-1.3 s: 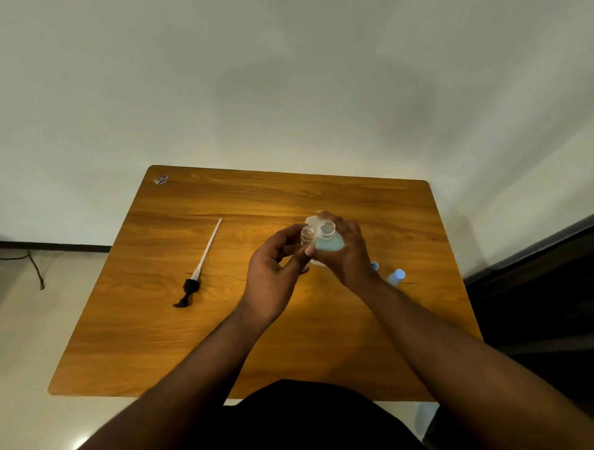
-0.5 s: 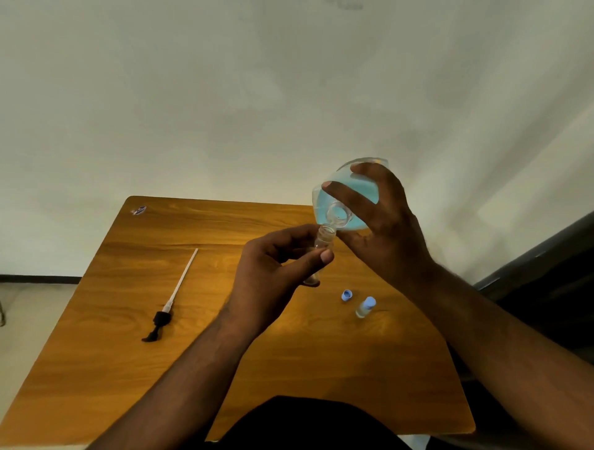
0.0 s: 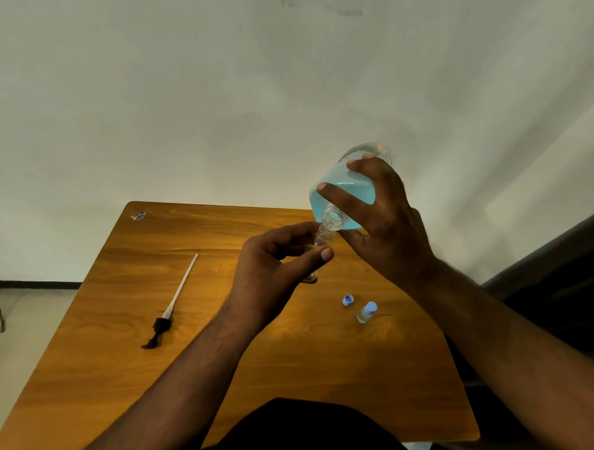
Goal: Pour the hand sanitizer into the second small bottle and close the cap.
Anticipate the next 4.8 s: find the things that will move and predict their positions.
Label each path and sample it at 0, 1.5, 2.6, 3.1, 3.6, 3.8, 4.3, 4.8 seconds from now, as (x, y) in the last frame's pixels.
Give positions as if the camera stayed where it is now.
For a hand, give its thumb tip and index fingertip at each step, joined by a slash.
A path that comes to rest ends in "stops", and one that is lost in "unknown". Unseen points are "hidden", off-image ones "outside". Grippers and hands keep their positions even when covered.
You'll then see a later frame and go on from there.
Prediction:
right hand: (338, 220)/(330, 180) (350, 212)/(335, 175) stops

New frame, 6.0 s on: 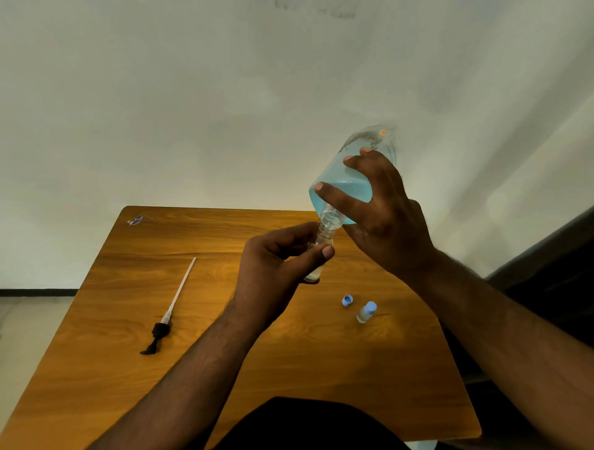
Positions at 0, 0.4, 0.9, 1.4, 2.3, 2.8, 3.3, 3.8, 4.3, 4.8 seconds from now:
large clear hand sanitizer bottle: (351, 177) (351, 176) (350, 176) (351, 176) (352, 178) (352, 178) (351, 178) (346, 194) (327, 237) (307, 288)
small clear bottle: (318, 254) (319, 253) (317, 253) (319, 252) (319, 253) (319, 253) (318, 254) (319, 255) (306, 260) (297, 278)
left hand: (329, 250)/(320, 223) (328, 251)/(321, 223) (328, 250)/(321, 223) (328, 248)/(322, 222) (328, 250)/(324, 223) (329, 250)/(325, 223) (328, 251)/(324, 224) (330, 254)/(327, 225) (313, 261)/(305, 237) (302, 281)/(295, 264)
right hand: (347, 206)/(327, 174) (347, 207)/(326, 174) (345, 207)/(325, 174) (347, 206)/(326, 173) (348, 207)/(327, 175) (347, 207)/(328, 175) (346, 208)/(327, 176) (338, 223)/(330, 182) (311, 251)/(325, 208) (292, 302)/(302, 263)

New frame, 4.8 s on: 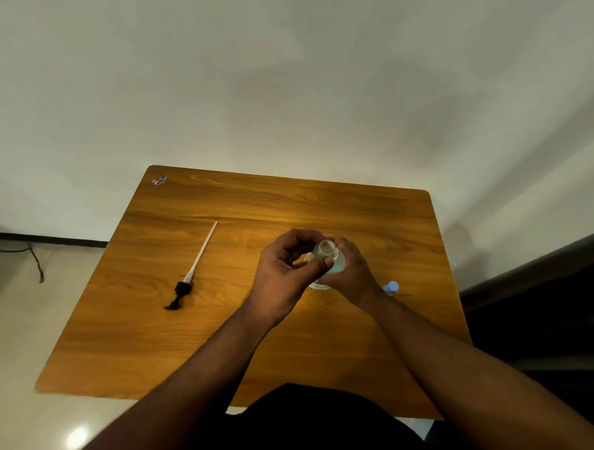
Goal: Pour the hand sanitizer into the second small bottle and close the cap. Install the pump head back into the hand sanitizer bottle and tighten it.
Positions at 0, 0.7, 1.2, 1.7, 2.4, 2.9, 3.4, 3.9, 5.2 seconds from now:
small clear bottle: (322, 255) (349, 254) (368, 252) (384, 246) (388, 246) (383, 247) (389, 252) (401, 266) (387, 296)
small blue bottle cap: (369, 280) (369, 280) (369, 275) (427, 213) (414, 230) (401, 233) (412, 242) (422, 255) (392, 290)
left hand: (327, 259)/(321, 240) (354, 255)/(349, 241) (377, 255)/(371, 241) (390, 249)/(387, 232) (398, 257)/(403, 230) (394, 255)/(393, 226) (402, 261)/(398, 224) (413, 285)/(412, 244) (371, 318)/(360, 286)
right hand: (313, 278)/(325, 239) (370, 280)/(368, 261) (366, 279)/(366, 276) (420, 229)/(413, 204) (393, 240)/(424, 232) (392, 207)/(436, 225) (405, 235)/(409, 229) (419, 261)/(415, 253) (416, 290)/(408, 271)

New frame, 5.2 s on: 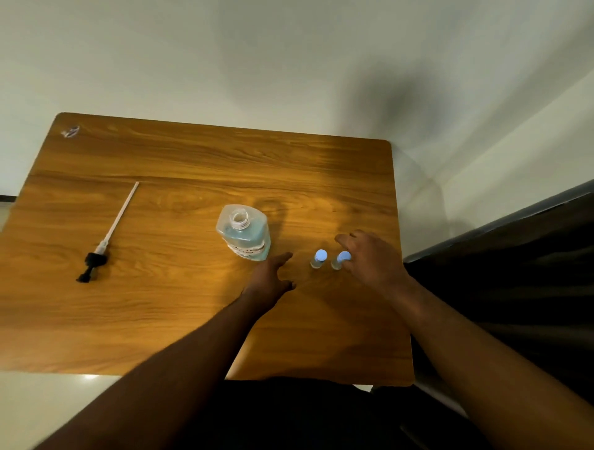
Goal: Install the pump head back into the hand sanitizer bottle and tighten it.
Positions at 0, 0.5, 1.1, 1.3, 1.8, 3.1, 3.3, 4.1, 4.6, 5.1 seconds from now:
large clear hand sanitizer bottle: (245, 234) (245, 234) (245, 234) (245, 234) (245, 234) (241, 238) (239, 238) (238, 238) (233, 237) (239, 235)
black pump head with white tube: (96, 260) (96, 260) (72, 264) (111, 269) (72, 48) (225, 214) (228, 211) (228, 212) (228, 210) (235, 207)
left hand: (294, 285)/(288, 249) (193, 289)/(190, 257) (84, 308)/(75, 295) (89, 302)/(82, 290) (198, 241)/(190, 202) (236, 236)/(233, 203) (236, 236)/(231, 202) (238, 235)/(231, 205) (236, 237)/(230, 204) (237, 235)/(226, 195)
right hand: (340, 257)/(335, 235) (213, 275)/(214, 263) (102, 265)/(78, 266) (125, 263)/(117, 265) (104, 76)/(95, 43) (232, 227)/(224, 208) (215, 226)/(234, 202) (242, 221)/(228, 190) (228, 223)/(230, 204) (219, 216)/(248, 214)

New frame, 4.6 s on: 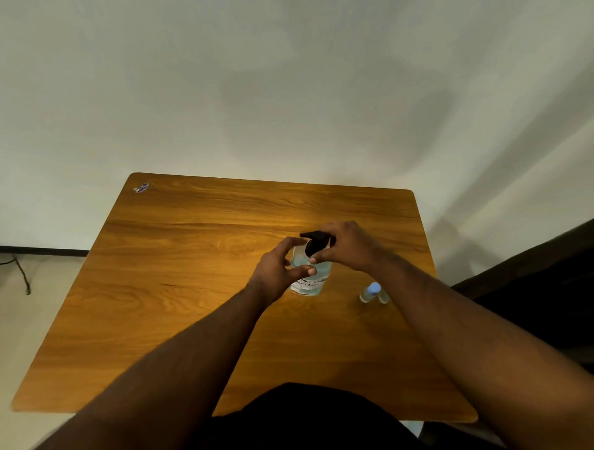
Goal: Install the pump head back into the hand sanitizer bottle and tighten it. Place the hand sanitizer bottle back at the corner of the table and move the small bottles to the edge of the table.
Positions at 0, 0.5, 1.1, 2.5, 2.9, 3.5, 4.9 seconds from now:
large clear hand sanitizer bottle: (310, 271) (312, 270) (313, 271) (236, 209) (172, 173) (155, 181) (155, 181)
small clear bottle: (368, 295) (368, 295) hidden hidden hidden hidden (362, 274)
small blue bottle cap: (374, 289) hidden hidden hidden hidden hidden (372, 264)
small clear bottle with blue cap: (384, 297) (384, 297) (384, 297) hidden hidden hidden (399, 264)
black pump head with white tube: (316, 246) (318, 244) (314, 246) (225, 179) (155, 137) (133, 136) hidden
left hand: (320, 268)/(309, 242) (315, 269)/(299, 236) (313, 271)/(302, 239) (202, 233)/(183, 204) (169, 204)/(145, 184) (186, 212)/(159, 203) (381, 272)/(377, 262)
right hand: (311, 258)/(310, 242) (303, 252)/(321, 251) (302, 256)/(319, 247) (221, 208)/(224, 174) (153, 162)/(159, 134) (185, 187)/(188, 156) (387, 274)/(389, 263)

